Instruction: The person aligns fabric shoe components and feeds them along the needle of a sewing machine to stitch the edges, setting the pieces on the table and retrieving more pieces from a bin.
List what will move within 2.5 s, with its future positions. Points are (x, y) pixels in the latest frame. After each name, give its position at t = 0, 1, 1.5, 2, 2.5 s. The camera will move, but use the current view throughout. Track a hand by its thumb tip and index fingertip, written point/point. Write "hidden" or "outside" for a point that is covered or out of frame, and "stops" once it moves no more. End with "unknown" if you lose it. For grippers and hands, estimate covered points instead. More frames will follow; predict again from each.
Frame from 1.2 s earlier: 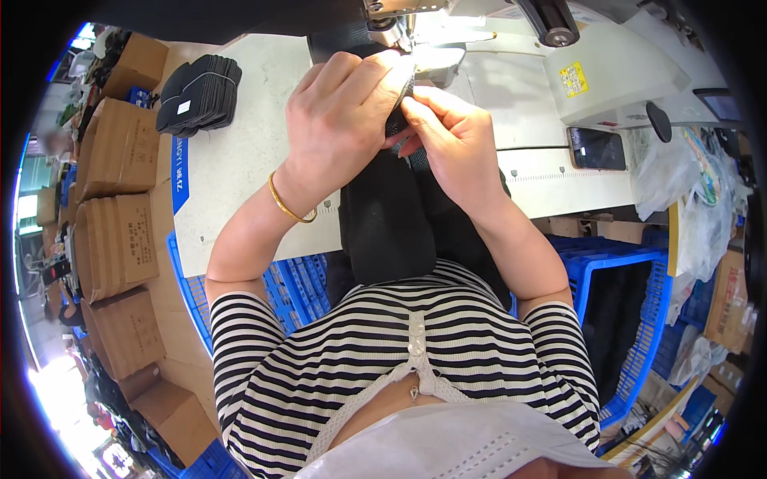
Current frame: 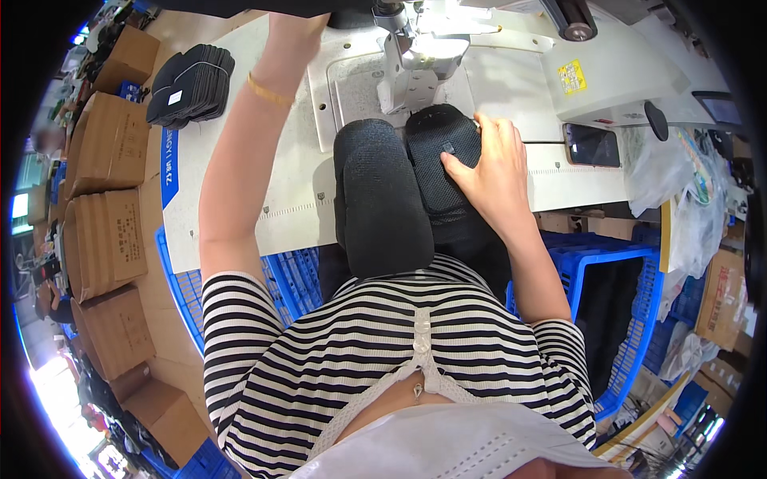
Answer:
smooth black fabric shoe piece: (383, 195) (356, 112) (361, 102) (375, 70) (379, 69)
black mesh shoe piece: (441, 159) (429, 102) (435, 115) hidden hidden
left hand: (327, 17)/(324, 7) (350, 88)/(343, 65) (349, 71)/(341, 56) (345, 20)/(348, 12) (365, 27)/(361, 25)
right hand: (448, 156)/(475, 118) (439, 147)/(435, 139) (443, 142)/(442, 129) (443, 84)/(422, 102) (439, 81)/(419, 97)

